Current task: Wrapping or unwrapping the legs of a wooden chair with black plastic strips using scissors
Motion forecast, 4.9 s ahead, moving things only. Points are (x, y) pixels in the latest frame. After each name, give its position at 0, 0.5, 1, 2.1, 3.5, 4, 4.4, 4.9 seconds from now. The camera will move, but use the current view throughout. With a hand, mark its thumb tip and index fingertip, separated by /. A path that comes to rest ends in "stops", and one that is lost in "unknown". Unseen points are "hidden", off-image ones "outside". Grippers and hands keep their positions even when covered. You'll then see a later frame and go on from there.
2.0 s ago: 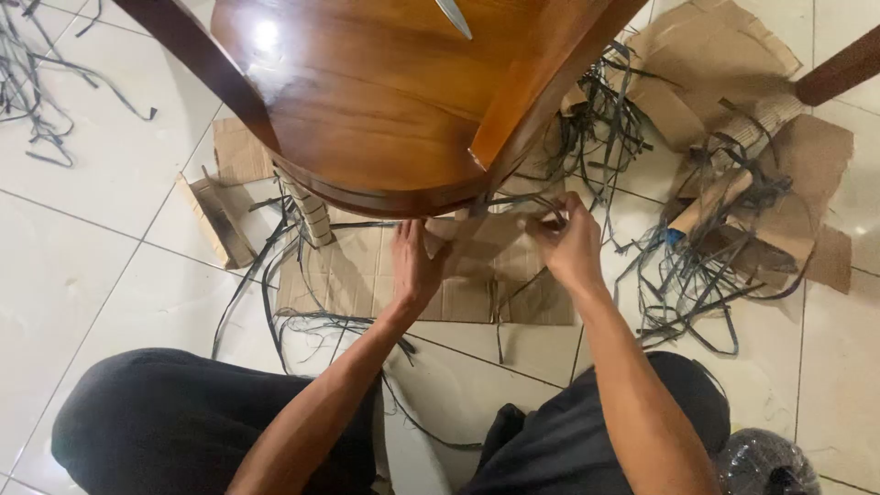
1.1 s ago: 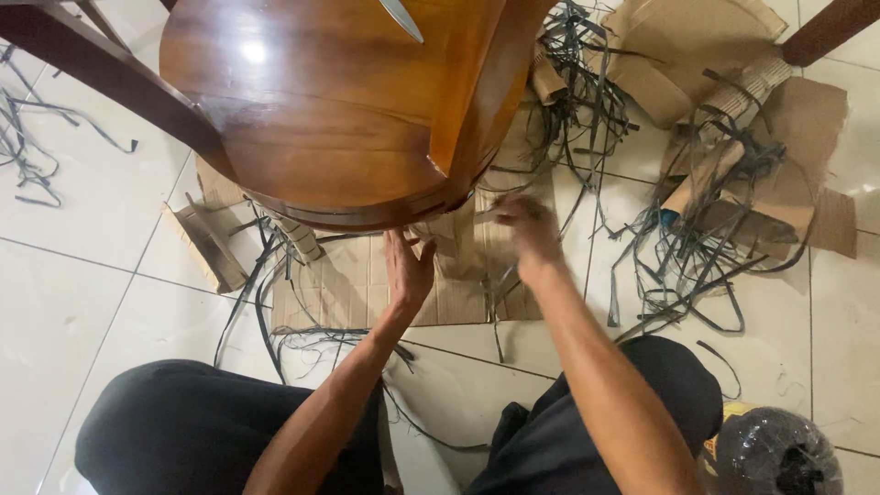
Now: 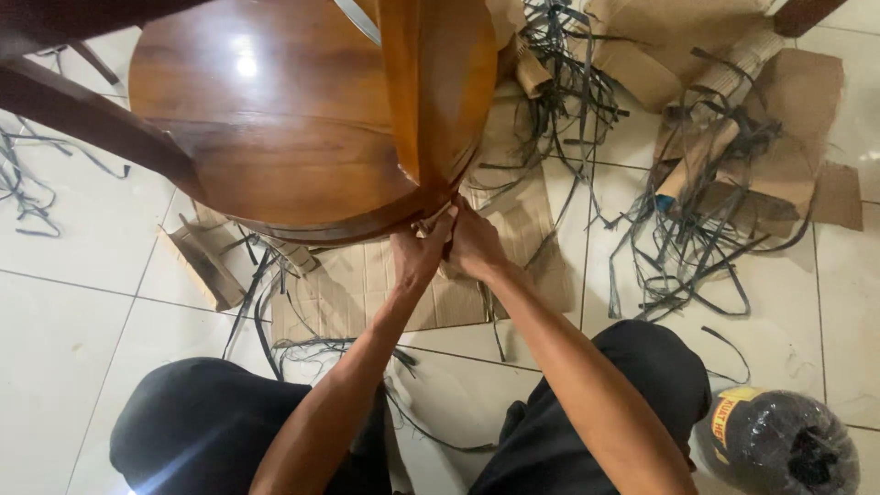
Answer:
cardboard leg-wrap piece: (448, 250) (451, 251) (443, 258) (437, 262) (429, 264) (430, 268) (417, 272) (417, 272)
black plastic strip: (471, 207) (481, 202) (464, 205) (459, 215) (452, 218) (450, 220) (450, 226) (456, 235)
left hand: (453, 219)/(429, 200) (467, 221)/(443, 211) (459, 224)/(450, 217) (463, 220)/(452, 210) (408, 219)/(411, 199) (415, 225)/(414, 219) (417, 240)/(422, 244) (414, 262)/(420, 262)
right hand: (445, 231)/(451, 193) (485, 192)/(480, 193) (472, 203)/(468, 200) (436, 216)/(436, 203) (434, 225)/(437, 193) (427, 224)/(440, 188) (461, 227)/(457, 233) (469, 259)/(445, 246)

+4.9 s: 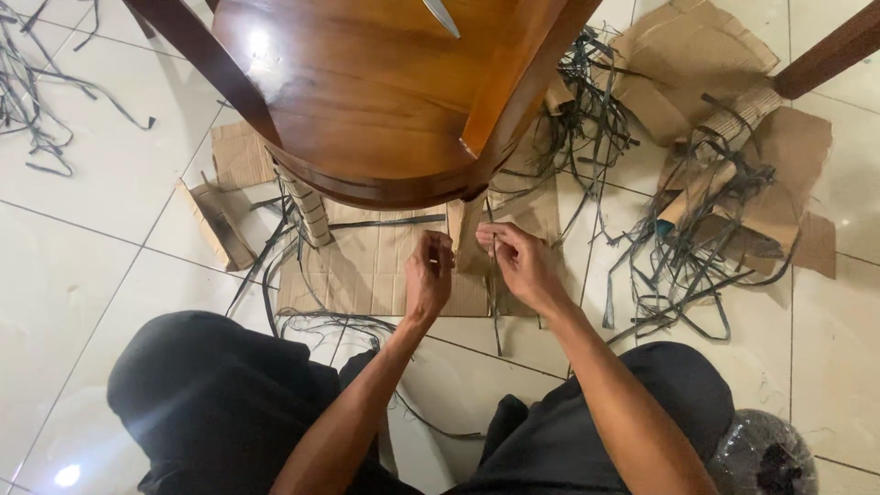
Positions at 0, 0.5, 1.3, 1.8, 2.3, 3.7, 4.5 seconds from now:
black plastic strip: (488, 223) (466, 241) (462, 234) (466, 233) (473, 231) (489, 210) (473, 214)
left hand: (443, 244)/(449, 245) (458, 267)/(461, 262) (444, 236)/(458, 226) (462, 237)/(455, 242) (437, 222)/(443, 221) (461, 213)/(455, 226) (460, 226)/(460, 225)
right hand: (499, 245)/(479, 230) (480, 237)/(468, 225) (470, 244)/(460, 237) (483, 237)/(471, 233) (478, 230)/(481, 228) (531, 195)/(535, 201) (488, 217)/(487, 221)

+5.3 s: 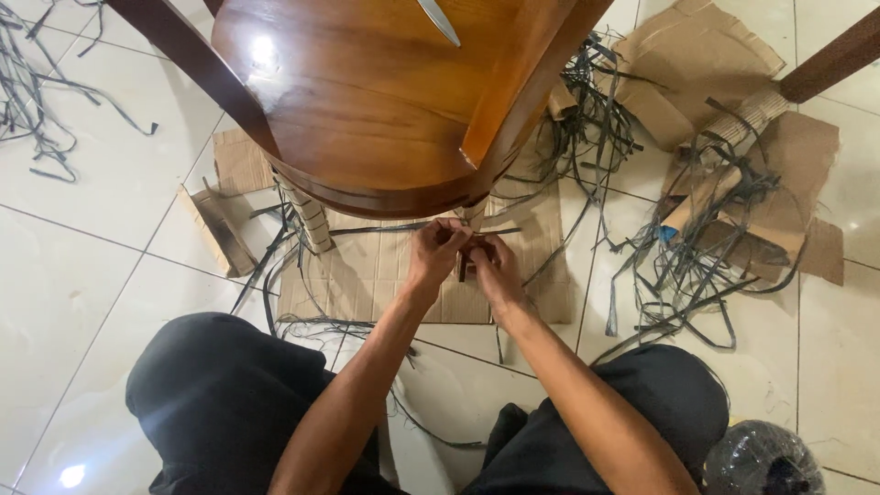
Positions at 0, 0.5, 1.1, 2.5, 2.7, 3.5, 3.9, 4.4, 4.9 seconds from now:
black plastic strip: hidden hidden hidden hidden (510, 269) (503, 266) (509, 238) (488, 214) (473, 240)
left hand: (468, 233)/(465, 231) (468, 232)/(464, 230) (466, 229)/(466, 234) (453, 222)/(449, 227) (459, 240)/(469, 248) (507, 299)/(528, 307) (437, 272)/(447, 275) (455, 208)/(455, 212) (433, 256)/(443, 256)
right hand: (471, 249)/(465, 249) (477, 224)/(480, 228) (470, 230)/(465, 220) (511, 212)/(502, 216) (542, 232)/(541, 235) (497, 280)/(509, 276) (537, 247)/(526, 258) (490, 211)/(483, 206) (499, 245)/(481, 232)

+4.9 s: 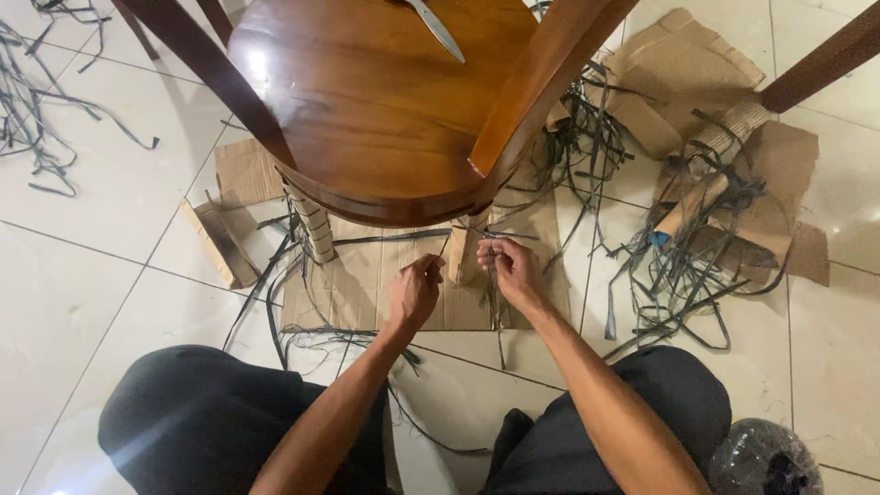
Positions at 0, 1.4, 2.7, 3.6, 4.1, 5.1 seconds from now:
black plastic strip: (476, 253) (463, 251) (427, 274) (436, 267) (430, 264) (441, 268)
left hand: (433, 267)/(443, 268) (433, 254)/(449, 259) (465, 282)/(467, 294) (438, 267)/(452, 266) (455, 280)/(465, 281) (447, 274)/(455, 268)
right hand: (498, 256)/(480, 244) (473, 264)/(474, 272) (454, 270)/(456, 291) (477, 264)/(470, 255) (465, 259)/(461, 254) (453, 264)/(447, 258)

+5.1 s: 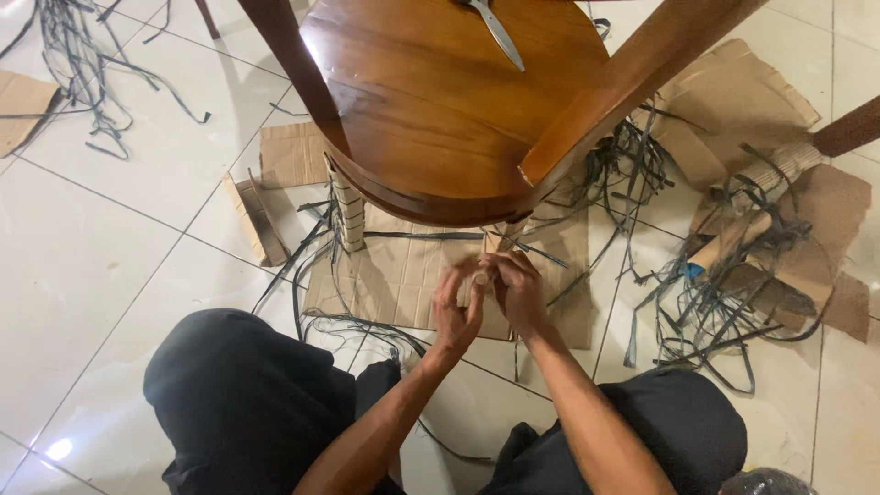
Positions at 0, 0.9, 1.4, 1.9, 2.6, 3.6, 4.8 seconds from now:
black plastic strip: (484, 263) (497, 254) (504, 255) (504, 259) (506, 255) (504, 264) (490, 260)
left hand: (478, 274)/(487, 268) (480, 288)/(484, 288) (497, 266)/(501, 264) (499, 270)/(494, 264) (494, 266)/(499, 264) (497, 272)/(492, 273) (475, 250)/(474, 253)
right hand: (481, 265)/(477, 259) (501, 261)/(505, 266) (503, 264)/(504, 266) (510, 266)/(506, 269) (513, 257)/(511, 263) (508, 269)/(510, 269) (497, 265)/(503, 270)

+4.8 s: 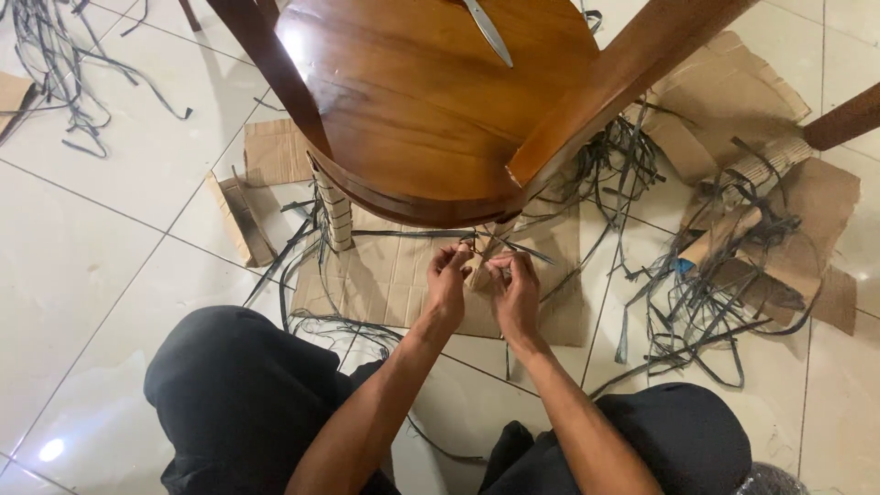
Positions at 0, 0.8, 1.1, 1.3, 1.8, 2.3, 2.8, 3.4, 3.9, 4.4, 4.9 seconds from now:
black plastic strip: (480, 256) (497, 259) (502, 257) (502, 257) (491, 272) (485, 268) (481, 267) (484, 267) (482, 255) (484, 251) (492, 253)
left hand: (465, 246)/(463, 249) (469, 240)/(462, 247) (484, 255)/(483, 248) (488, 259)/(485, 253) (482, 258)/(484, 255) (483, 254)/(482, 257) (482, 259)/(481, 261) (481, 261)/(482, 265) (469, 259)/(473, 253) (464, 256)/(470, 257) (441, 279)/(436, 274)
right hand: (486, 261)/(493, 266) (523, 265)/(527, 270) (524, 263)/(523, 269) (525, 262)/(524, 269) (497, 272)/(496, 282) (512, 262)/(528, 250) (498, 268)/(496, 269) (486, 257)/(487, 255) (483, 259)/(483, 258) (505, 253)/(499, 268) (549, 267)/(542, 265)

